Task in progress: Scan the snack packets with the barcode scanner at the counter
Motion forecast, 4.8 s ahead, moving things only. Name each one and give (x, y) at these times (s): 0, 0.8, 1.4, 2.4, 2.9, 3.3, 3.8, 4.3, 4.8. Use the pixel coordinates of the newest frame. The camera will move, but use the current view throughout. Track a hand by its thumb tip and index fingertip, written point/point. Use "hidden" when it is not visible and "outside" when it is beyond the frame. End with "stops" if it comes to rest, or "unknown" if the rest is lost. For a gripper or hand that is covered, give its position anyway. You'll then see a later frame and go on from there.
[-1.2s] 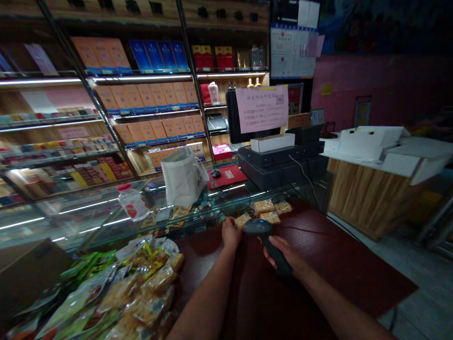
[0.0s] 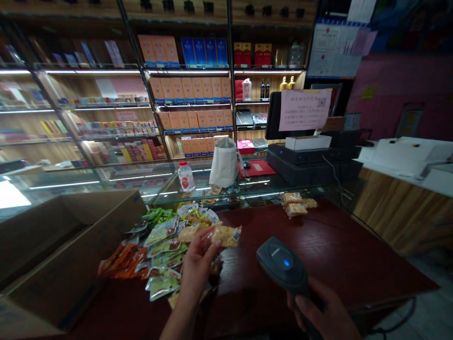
handheld barcode scanner: (289, 274) (284, 283) (281, 281) (291, 277) (300, 277) (307, 276) (315, 275) (335, 248) (332, 244)
clear packet of yellow snack: (226, 236) (231, 241) (201, 244) (196, 230) (196, 230) (196, 230) (196, 230) hidden hidden
left hand: (220, 241)/(214, 230) (221, 247)/(216, 235) (189, 250)/(185, 239) (167, 259)/(161, 251) (171, 278)/(165, 260) (171, 293)/(149, 267) (202, 304)/(192, 273) (287, 230)/(286, 216) (290, 197)/(287, 190)
right hand: (294, 293)/(291, 303) (290, 304)/(288, 317) (286, 302)/(282, 316) (295, 292)/(291, 310) unknown

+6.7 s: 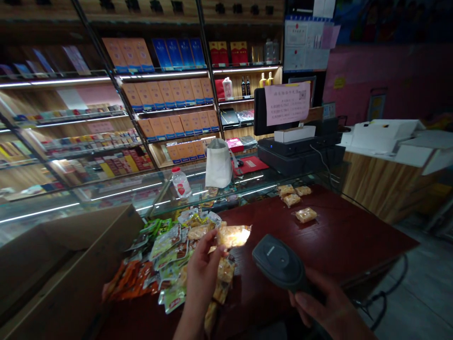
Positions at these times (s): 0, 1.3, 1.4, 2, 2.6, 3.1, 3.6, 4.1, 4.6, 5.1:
handheld barcode scanner: (286, 270) (355, 246) (368, 250) (365, 249) (321, 253) (320, 258) (314, 274) (312, 275) (309, 271) (312, 267)
clear packet of yellow snack: (234, 236) (215, 244) stops
clear packet of yellow snack: (306, 215) (306, 215) (306, 215) (286, 217) (264, 237) (262, 236) (255, 238) (252, 238) (235, 234) (198, 225)
left hand: (223, 245)/(216, 231) (301, 229)/(292, 213) (305, 223)/(289, 205) (290, 221)/(282, 219) (257, 237)/(254, 234) (259, 241)/(253, 237) (250, 236)/(247, 235) (246, 237)/(246, 238) (226, 234)/(223, 232) (186, 216)/(182, 230)
right hand: (293, 292)/(289, 291) (362, 256)/(345, 261) (376, 262)/(358, 272) (372, 259)/(350, 257) (328, 264)/(320, 279) (327, 270)/(319, 284) (323, 293)/(318, 303) (322, 293)/(317, 309) (319, 288)/(313, 305) (321, 282)/(314, 299)

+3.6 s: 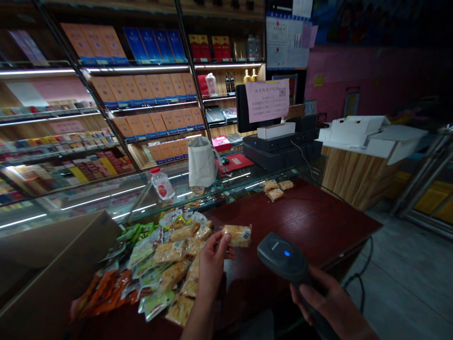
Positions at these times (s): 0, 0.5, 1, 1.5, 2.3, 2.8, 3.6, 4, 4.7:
handheld barcode scanner: (289, 265) (288, 267) (286, 263) (289, 259) hidden hidden (314, 245) (288, 257) (281, 268)
clear packet of yellow snack: (236, 236) (234, 237) (216, 234) (180, 229) hidden hidden hidden hidden hidden
clear packet of yellow snack: (275, 194) (275, 194) (275, 194) (275, 194) (275, 194) (274, 191) (268, 231) (244, 236) (232, 244)
left hand: (231, 235)/(229, 234) (227, 236)/(228, 237) (206, 235)/(205, 234) (166, 220)/(162, 236) (274, 198)/(266, 192) (275, 196)/(267, 191) (266, 236)/(257, 229) (237, 244)/(231, 228) (221, 251)/(212, 230)
right hand: (296, 283)/(293, 292) (295, 283)/(292, 298) (293, 279)/(289, 295) (296, 272)/(291, 289) unknown

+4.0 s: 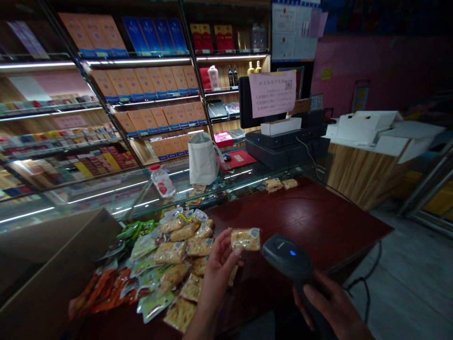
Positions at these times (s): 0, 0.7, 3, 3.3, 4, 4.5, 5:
handheld barcode scanner: (293, 265) (285, 277) hidden (317, 231) (242, 236) (236, 237) (257, 229)
clear packet of yellow snack: (246, 239) (232, 247) hidden hidden hidden hidden hidden
clear packet of yellow snack: (273, 182) (273, 182) (277, 188) (266, 199) (197, 227) (193, 226) (169, 239)
left hand: (238, 248)/(231, 230) (221, 255)/(211, 232) (277, 196)/(272, 187) (268, 206)/(259, 197) (191, 236)/(182, 224) (186, 235)/(176, 223) (149, 237)/(140, 235)
right hand: (301, 282)/(296, 295) (292, 301)/(290, 309) unknown

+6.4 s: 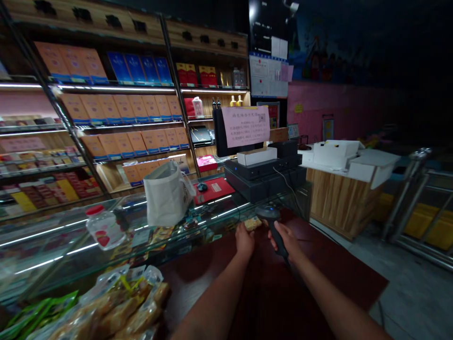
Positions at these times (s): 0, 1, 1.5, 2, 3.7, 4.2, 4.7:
handheld barcode scanner: (272, 223) (276, 233) (230, 264) (228, 282) (234, 273) (239, 266) (285, 225)
clear packet of yellow snack: (252, 224) (246, 281) (188, 283) (187, 287) hidden hidden hidden
left hand: (252, 234)/(246, 221) (247, 295)/(233, 286) (188, 300)/(174, 292) (177, 300)/(161, 290) unknown
right hand: (269, 228)/(266, 225) (277, 232)/(271, 237) (234, 269)/(234, 283) (234, 289)/(236, 300) (239, 276)/(237, 283) (243, 268)/(239, 276) (289, 227)/(280, 231)

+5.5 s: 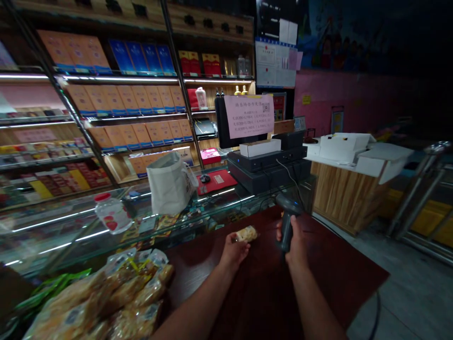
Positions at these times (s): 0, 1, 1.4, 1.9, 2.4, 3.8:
handheld barcode scanner: (288, 214) outside outside outside outside outside
clear packet of yellow snack: (246, 234) (145, 310) (135, 333) outside outside outside
left hand: (248, 239)/(238, 234) (137, 325)/(140, 291) outside/(131, 313) outside/(125, 319) outside outside
right hand: (293, 216)/(283, 216) outside outside outside outside outside

